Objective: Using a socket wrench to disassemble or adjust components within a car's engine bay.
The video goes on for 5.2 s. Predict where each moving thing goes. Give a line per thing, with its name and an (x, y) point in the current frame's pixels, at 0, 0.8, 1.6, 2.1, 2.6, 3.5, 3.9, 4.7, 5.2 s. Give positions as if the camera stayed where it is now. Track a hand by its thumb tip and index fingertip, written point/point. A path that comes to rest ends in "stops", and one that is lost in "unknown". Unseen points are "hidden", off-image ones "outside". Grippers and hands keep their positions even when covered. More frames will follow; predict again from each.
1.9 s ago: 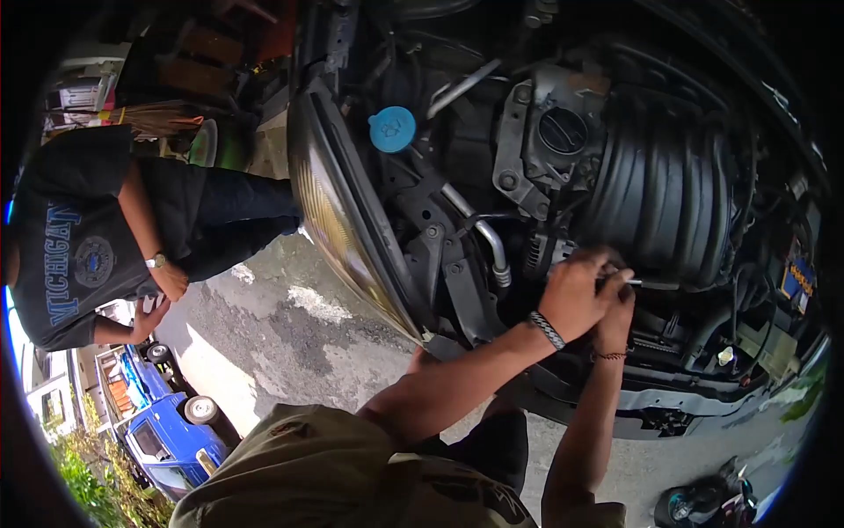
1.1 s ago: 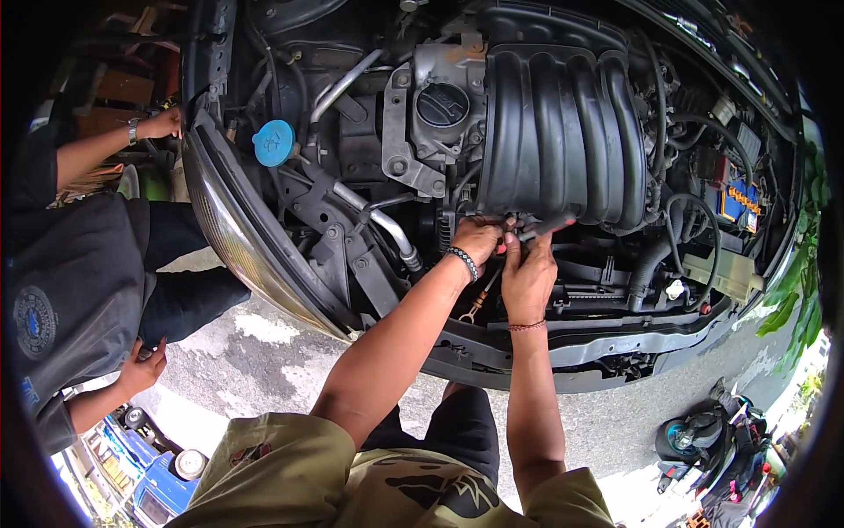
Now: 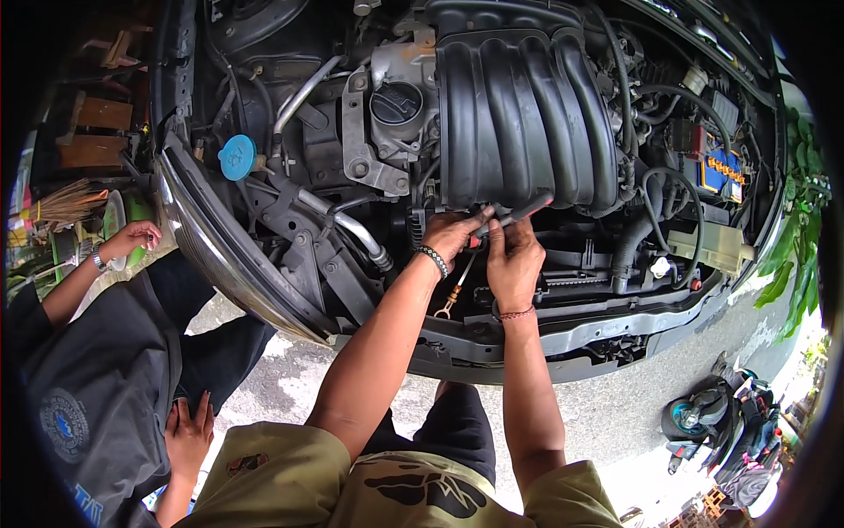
socket wrench with red and black handle: (520, 213) (524, 212) (523, 211) (523, 211) (522, 212) (514, 212) (496, 216) (510, 211) (514, 217)
left hand: (487, 214)/(479, 230) (481, 200)/(482, 212) (487, 216)/(486, 222) (489, 213)/(485, 217) (482, 211)/(481, 215) (479, 208)/(480, 211) (481, 214)/(478, 217) (477, 206)/(476, 208) (476, 207)/(474, 210)
right hand: (494, 222)/(503, 226) (498, 219)/(505, 225) (502, 221)/(509, 222) (500, 220)/(508, 219) (499, 220)/(505, 219) (479, 228)/(497, 222) (482, 238)/(498, 225) (475, 235)/(490, 230) (477, 233)/(493, 231)

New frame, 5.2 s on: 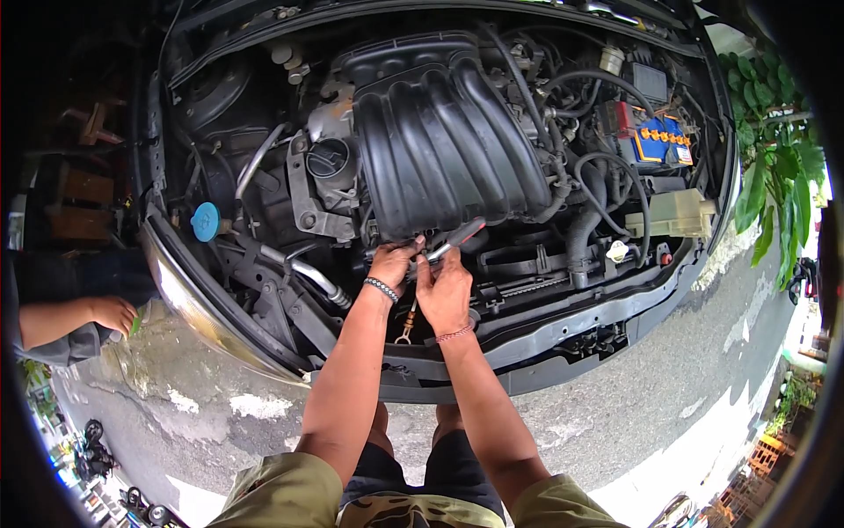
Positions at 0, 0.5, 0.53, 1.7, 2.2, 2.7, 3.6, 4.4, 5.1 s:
socket wrench with red and black handle: (455, 239) (457, 234) (455, 234) (475, 237) (457, 237) (458, 225) (466, 225) (455, 225) (426, 234)
left hand: (422, 238)/(422, 241) (426, 238)/(428, 243) (426, 237)/(428, 241) (431, 241)/(432, 246) (436, 240)/(435, 241) (451, 232)/(449, 237) (443, 228)/(447, 236) (436, 233)/(438, 248) (434, 239)/(435, 243)
right hand: (423, 260)/(438, 256) (429, 257)/(442, 255) (428, 257)/(442, 255) (434, 251)/(446, 258) (430, 258)/(444, 252) (443, 250)/(454, 243) (440, 247)/(454, 234) (435, 251)/(448, 247) (429, 260)/(439, 247)

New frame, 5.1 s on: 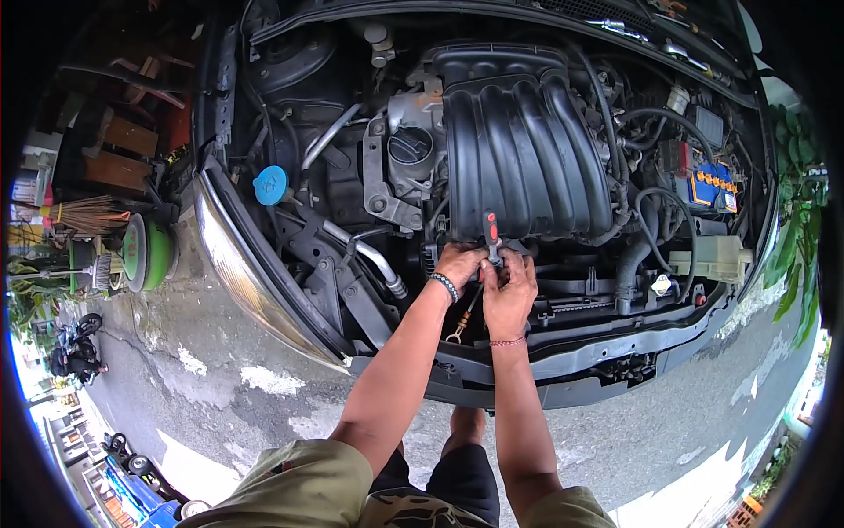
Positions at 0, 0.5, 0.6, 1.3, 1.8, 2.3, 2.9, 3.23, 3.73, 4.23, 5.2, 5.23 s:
socket wrench with red and black handle: (492, 238) (504, 244) (514, 243) (525, 239) (504, 246) (527, 256) (539, 258) (546, 257) (537, 291) (512, 333) (508, 324) (508, 322)
left hand: (495, 245)/(494, 248) (480, 254)/(473, 255) (470, 259)/(466, 257) (481, 241)/(481, 243) (474, 248)/(481, 248) (484, 247)/(495, 246) (501, 233)/(513, 225) (517, 234)/(525, 225) (513, 249)/(516, 245) (498, 270)/(499, 270) outside outside/(343, 2)
right hand: (490, 264)/(502, 253) (495, 262)/(509, 251) (494, 262)/(506, 254) (499, 254)/(510, 254) (484, 261)/(500, 260) (494, 263)/(500, 270) (512, 265)/(517, 265) (512, 262)/(522, 261) (510, 287)/(519, 282) (506, 346)/(515, 335) (510, 317)/(514, 312) (509, 317)/(513, 311)

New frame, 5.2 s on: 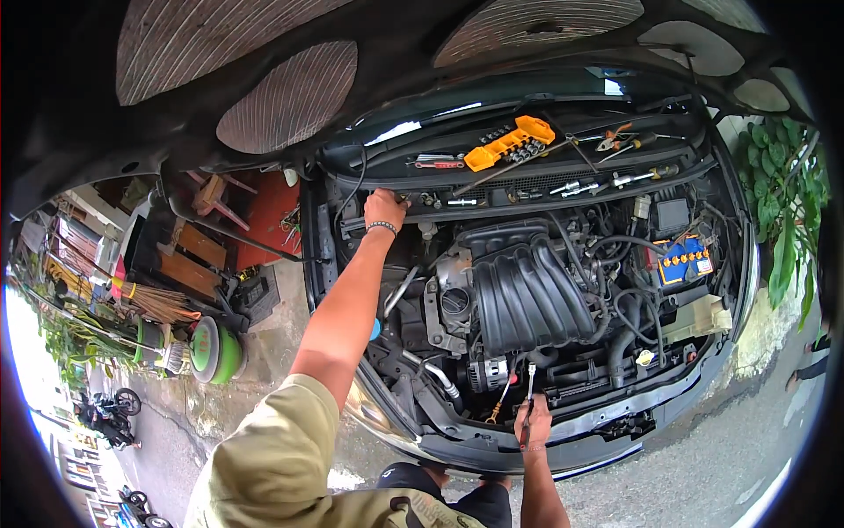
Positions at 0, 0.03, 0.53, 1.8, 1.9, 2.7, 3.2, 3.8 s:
socket wrench with red and black handle: (527, 407) (528, 406) (523, 403) (480, 520) (477, 517) (482, 515) (593, 396) (589, 382)
left hand: (410, 198)/(400, 198) (411, 199)/(400, 199) (412, 249)/(411, 247) (435, 517)/(436, 513) (433, 508)/(435, 506) (423, 473)/(429, 470) (498, 318)/(473, 312) (500, 302)/(496, 305)
right hand: (528, 402)/(531, 399) (527, 402)/(531, 398) (523, 399)/(528, 394) (475, 527)/outside (452, 522)/(453, 527) (487, 515)/(484, 518) (586, 396)/(584, 393) (582, 382)/(582, 379)

